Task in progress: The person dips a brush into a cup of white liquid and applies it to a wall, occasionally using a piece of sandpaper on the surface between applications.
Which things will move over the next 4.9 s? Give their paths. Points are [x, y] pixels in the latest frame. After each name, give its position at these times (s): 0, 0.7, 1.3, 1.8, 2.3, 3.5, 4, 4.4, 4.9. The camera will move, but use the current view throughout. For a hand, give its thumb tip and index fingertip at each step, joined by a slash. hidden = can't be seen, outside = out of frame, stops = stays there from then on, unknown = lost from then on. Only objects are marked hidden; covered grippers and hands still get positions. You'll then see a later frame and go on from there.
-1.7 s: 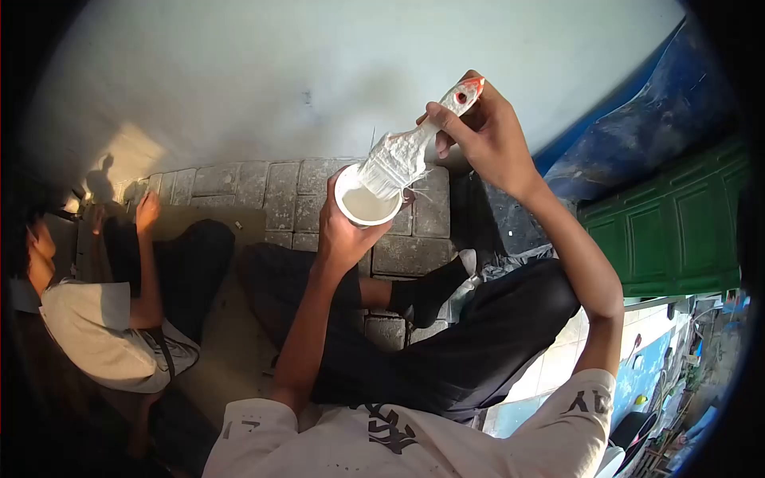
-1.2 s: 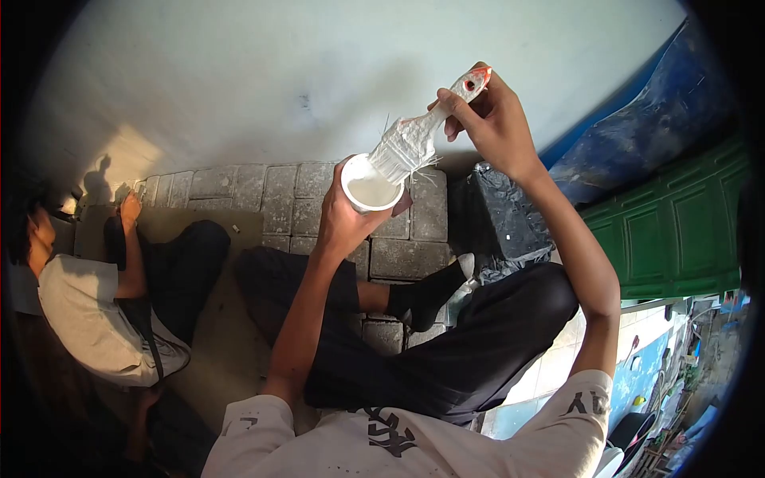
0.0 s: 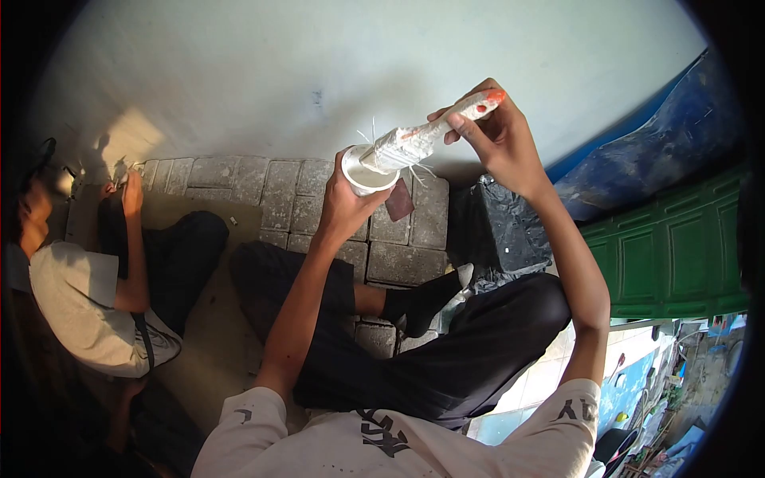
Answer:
white paint cup: [369, 171] [375, 176] [380, 182] [378, 189] [335, 162] [323, 180] [316, 181] [313, 185] [311, 189]
paintbrush with red-tipped handle: [426, 135] [436, 129] [437, 132] [433, 140] [349, 117] [302, 70] [295, 90] [312, 147] [293, 52]
right hand: [450, 115]/[454, 113] [466, 96]/[469, 103] [472, 99]/[476, 105] [465, 109]/[464, 105] [363, 114]/[362, 100] [300, 78]/[305, 63] [292, 100]/[295, 89] [308, 157]/[306, 147] [295, 58]/[298, 44]

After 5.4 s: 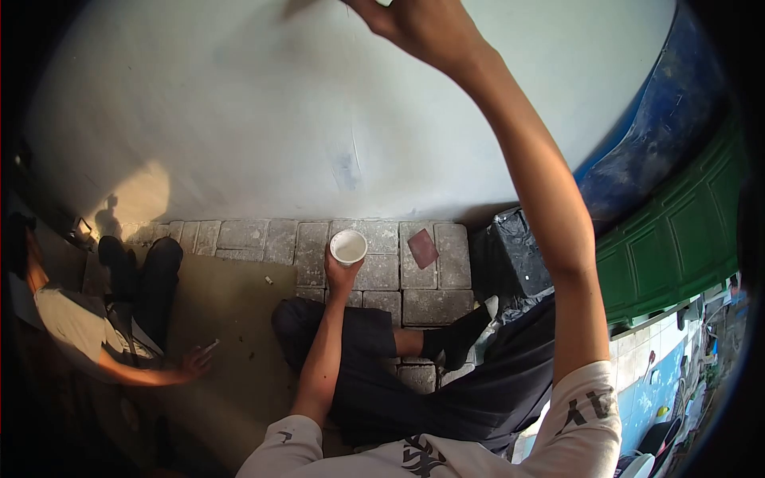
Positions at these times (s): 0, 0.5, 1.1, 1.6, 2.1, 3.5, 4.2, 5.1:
white paint cup: [344, 251] [343, 255] [332, 267] [329, 268] [330, 265] [338, 266] [323, 266] [309, 274]
paintbrush with red-tipped handle: [347, 4] [328, 191] [348, 114] [351, 187] [368, 164] [331, 118] [341, 151] [313, 217]
right hand: outside [341, 224]/[323, 218] [352, 116]/[346, 102] [364, 222]/[347, 213] [372, 174]/[365, 164] [341, 147]/[322, 134] [342, 162]/[336, 149] [325, 236]/[311, 225]

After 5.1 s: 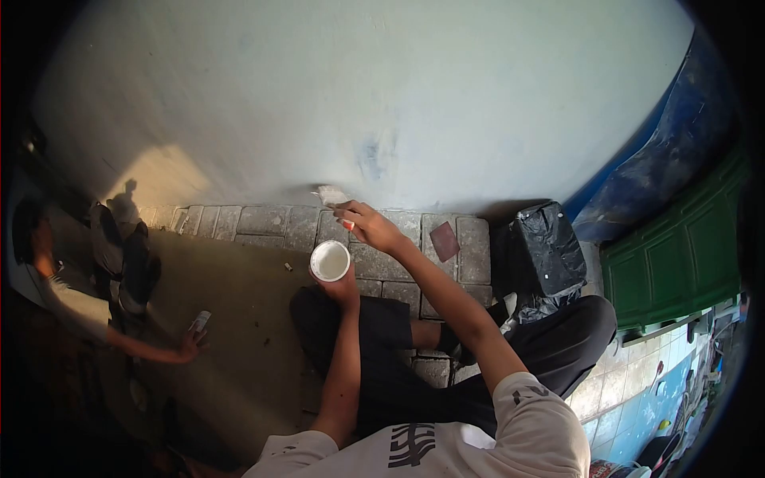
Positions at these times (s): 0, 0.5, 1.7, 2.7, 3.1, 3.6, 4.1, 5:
white paint cup: [330, 262] [327, 262] [346, 258] [348, 254] [348, 255] [349, 256] [350, 256] [344, 254]
paintbrush with red-tipped handle: [337, 206] [315, 191] [343, 244] [357, 219] [359, 222] [351, 242] [365, 223] [330, 209]
left hand: [352, 258]/[315, 256] [345, 259]/[309, 261] [364, 255]/[332, 248] [366, 255]/[336, 248] [365, 255]/[335, 249] [370, 257]/[338, 246] [369, 257]/[336, 247] [362, 255]/[330, 248]
right hand: [349, 225]/[335, 214] [318, 198]/[310, 191] [338, 246]/[342, 241] [359, 210]/[362, 208] [361, 207]/[363, 207] [348, 238]/[351, 235] [371, 202]/[372, 204] [325, 214]/[321, 206]

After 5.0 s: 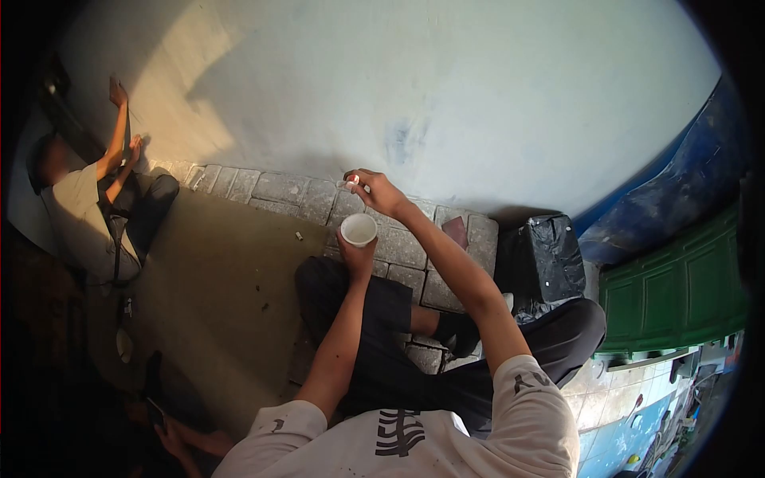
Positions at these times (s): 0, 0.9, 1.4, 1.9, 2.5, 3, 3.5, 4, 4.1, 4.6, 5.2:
white paint cup: [359, 231] [355, 230] [356, 231] [356, 230] [349, 232] [348, 232] [349, 232] [347, 232] [347, 232] [351, 230] [375, 235]
paintbrush with red-tipped handle: [354, 183] [314, 171] [339, 169] [318, 154] [328, 134] [335, 157] [341, 135] [351, 174] [372, 178] [490, 203] [395, 221]
left hand: [376, 234]/[345, 222] [375, 235]/[344, 226] [373, 233]/[343, 224] [373, 235]/[342, 225] [367, 235]/[330, 230] [366, 234]/[330, 229] [366, 234]/[331, 229] [368, 233]/[332, 229] [366, 231]/[330, 228] [369, 233]/[337, 226] [390, 242]/[363, 222]
right hand: [349, 187]/[346, 179] [324, 188]/[304, 180] [339, 174]/[335, 168] [321, 177]/[310, 168] [329, 139]/[328, 132] [346, 173]/[330, 159] [345, 143]/[342, 131] [359, 188]/[347, 176] [378, 189]/[370, 178] [495, 205]/[496, 197] [396, 220]/[393, 210]

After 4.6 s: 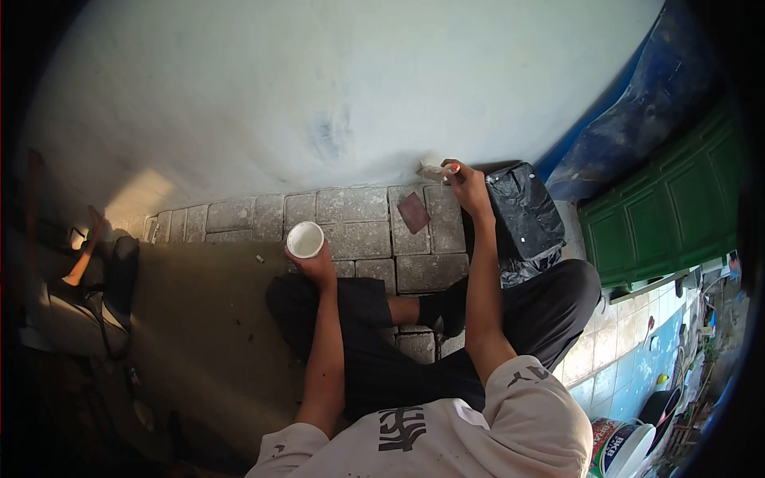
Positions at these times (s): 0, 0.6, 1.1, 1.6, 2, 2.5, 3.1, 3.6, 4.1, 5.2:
white paint cup: [305, 240] [329, 239] [329, 240] [330, 238] [324, 238] [331, 238] [348, 238] [344, 234] [340, 233] [336, 234]
paintbrush with red-tipped handle: [439, 172] [336, 225] [330, 230] [343, 214] [346, 212] [356, 204] [379, 188] [402, 170] [408, 156] [406, 171]
left hand: [323, 237]/[289, 240] [346, 240]/[313, 229] [348, 238]/[316, 227] [349, 240]/[316, 227] [343, 238]/[312, 228] [350, 239]/[318, 228] [364, 246]/[340, 226] [362, 241]/[337, 224] [360, 238]/[336, 224] [356, 237]/[330, 225]
right hand: [444, 173]/[444, 165] [336, 224]/[331, 214] [336, 235]/[331, 224] [349, 208]/[347, 200] [354, 206]/[353, 200] [367, 195]/[365, 192] [393, 181]/[389, 178] [409, 175]/[404, 165] [415, 164]/[408, 153] [407, 173]/[402, 164]

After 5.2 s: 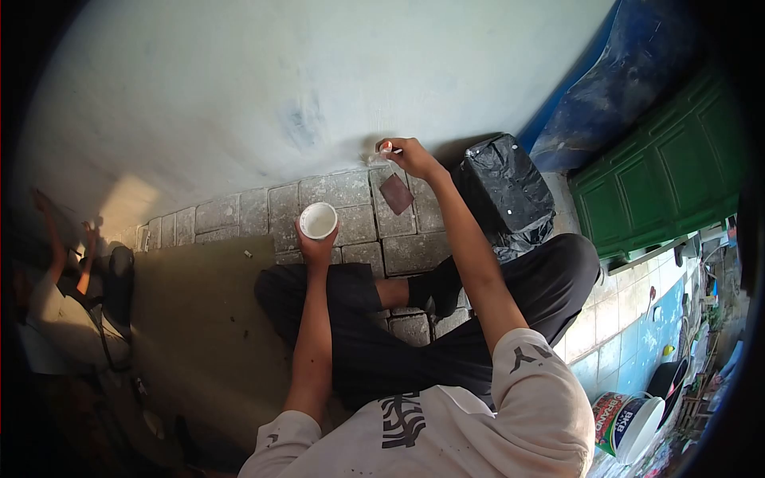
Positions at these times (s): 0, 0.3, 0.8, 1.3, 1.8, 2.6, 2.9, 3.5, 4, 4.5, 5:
paintbrush with red-tipped handle: [382, 152] [383, 152] [370, 57] [386, 139] [378, 164] [435, 172] [382, 179] [440, 171] [419, 165] [368, 172] [434, 161]
right hand: [384, 153]/[378, 145] [387, 157]/[379, 147] [386, 74]/[372, 57] [391, 181]/[381, 167] [387, 193]/[379, 183] [436, 187]/[439, 176] [384, 192]/[385, 179] [442, 183]/[447, 175] [423, 174]/[427, 165] [380, 186]/[382, 169] [435, 174]/[442, 164]

